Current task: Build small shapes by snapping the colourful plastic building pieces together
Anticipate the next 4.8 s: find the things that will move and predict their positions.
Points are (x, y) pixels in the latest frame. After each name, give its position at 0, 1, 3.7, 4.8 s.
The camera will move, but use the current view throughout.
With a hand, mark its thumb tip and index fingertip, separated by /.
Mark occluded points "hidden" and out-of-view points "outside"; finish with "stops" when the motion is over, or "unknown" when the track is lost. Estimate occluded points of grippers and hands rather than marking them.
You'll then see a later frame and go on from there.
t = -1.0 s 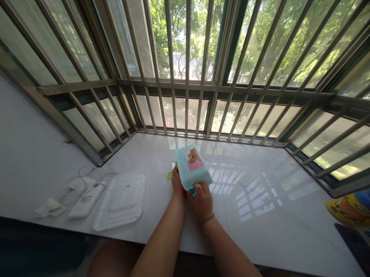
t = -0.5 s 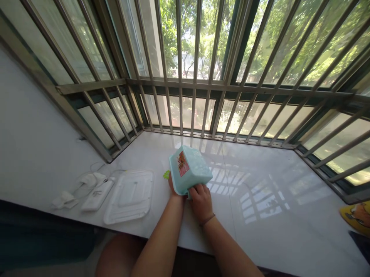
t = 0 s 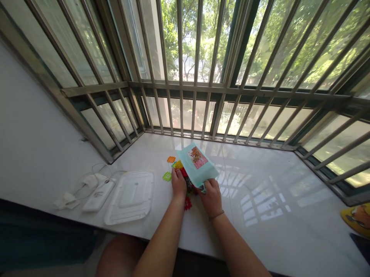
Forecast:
mint green plastic box: (197, 165) (234, 158) (149, 216) hidden
white plastic box lid: (131, 196) (131, 196) (147, 196) hidden
heap of colourful building pieces: (185, 178) (200, 179) stops
left hand: (178, 169)/(175, 166) (180, 179)/(176, 172) (116, 218)/(117, 211) unknown
right hand: (199, 185)/(202, 188) (228, 179)/(234, 184) (172, 221)/(179, 208) (219, 242)/(209, 243)

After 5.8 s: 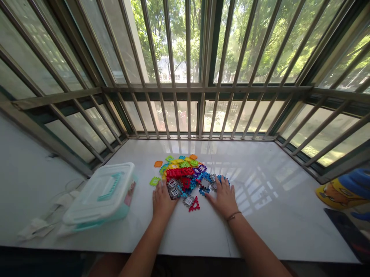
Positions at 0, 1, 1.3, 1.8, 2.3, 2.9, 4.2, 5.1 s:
blue square building piece: hidden hidden hidden hidden hidden hidden (216, 178) (225, 176)
grey square window piece: hidden (168, 194) (164, 190) (165, 191) (165, 191) (165, 191) (165, 191) (165, 202)
left hand: (177, 194)/(165, 180) (172, 192)/(169, 178) (167, 186)/(164, 181) (169, 188)/(168, 187) (169, 188)/(168, 188) (169, 188)/(168, 188) (169, 188)/(168, 189) (160, 190)/(159, 194)
right hand: (207, 192)/(215, 177) (212, 175)/(211, 173) (216, 173)/(217, 172) (209, 176)/(210, 174) (211, 177)/(211, 175) (211, 176)/(212, 180) (218, 171)/(218, 175) (226, 170)/(226, 173)

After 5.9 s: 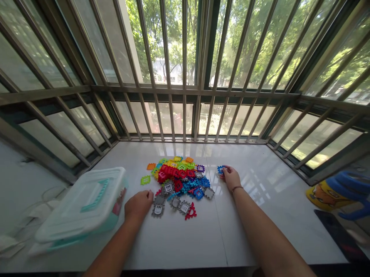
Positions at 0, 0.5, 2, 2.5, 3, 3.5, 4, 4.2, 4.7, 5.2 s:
blue square building piece: hidden hidden (209, 183) (208, 182) (219, 167) (219, 167) (218, 170) stops
right hand: (221, 168)/(223, 166) (221, 169)/(224, 165) (206, 188)/(207, 182) (205, 187)/(205, 183) (218, 172)/(218, 166) (218, 172)/(216, 164) (217, 175)/(215, 168) (218, 175)/(215, 168) (217, 175)/(215, 167) (202, 201)/(196, 187)

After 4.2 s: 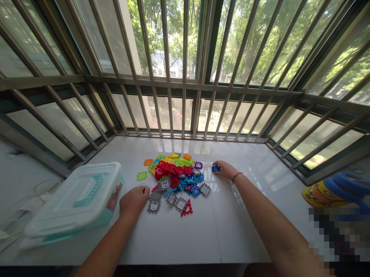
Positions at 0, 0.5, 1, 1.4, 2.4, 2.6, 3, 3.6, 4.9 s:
blue square building piece: (195, 191) (195, 191) (195, 191) (195, 190) (216, 183) (217, 185) (217, 184) (216, 184) (216, 167)
right hand: (215, 173)/(213, 166) (215, 173)/(213, 165) (198, 199)/(193, 185) (196, 199)/(190, 188) (212, 187)/(213, 181) (216, 191)/(215, 181) (216, 189)/(215, 181) (215, 188)/(217, 177) (217, 171)/(217, 160)

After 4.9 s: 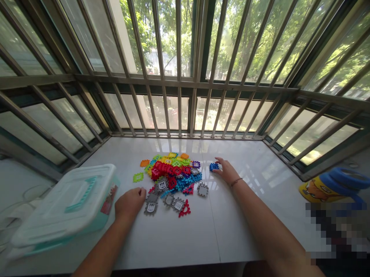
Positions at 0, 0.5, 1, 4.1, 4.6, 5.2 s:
left hand: (143, 188)/(141, 198) (143, 188)/(141, 198) (143, 188)/(141, 198) (174, 218)/(180, 209) (177, 211)/(177, 210) (176, 207)/(178, 211)
right hand: (214, 170)/(214, 159) (213, 171)/(213, 160) (213, 172)/(210, 159) outside (188, 229)/(188, 232) (183, 203)/(184, 207)

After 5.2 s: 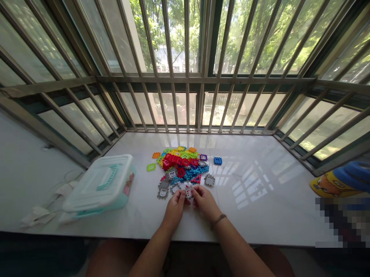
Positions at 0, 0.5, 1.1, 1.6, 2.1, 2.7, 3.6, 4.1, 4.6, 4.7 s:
grey square window piece: (162, 192) (162, 192) (162, 192) (162, 192) (162, 192) (162, 194) (168, 199) (184, 207) (185, 210) (185, 210)
left hand: (185, 192)/(187, 196) (184, 193)/(189, 198) (187, 193)/(189, 201) (189, 195)/(188, 200) (190, 196)/(186, 196) (168, 194)/(163, 191) (170, 200)/(168, 194) (184, 215)/(186, 200) (183, 208)/(183, 201) (184, 208)/(184, 203)
right hand: (191, 189)/(192, 193) (193, 193)/(193, 199) (192, 193)/(192, 200) (189, 201)/(191, 200) (193, 194)/(190, 190) (192, 196)/(192, 188) (192, 196)/(196, 196) (193, 195)/(198, 195) (197, 193)/(198, 194) (197, 194)/(198, 194)

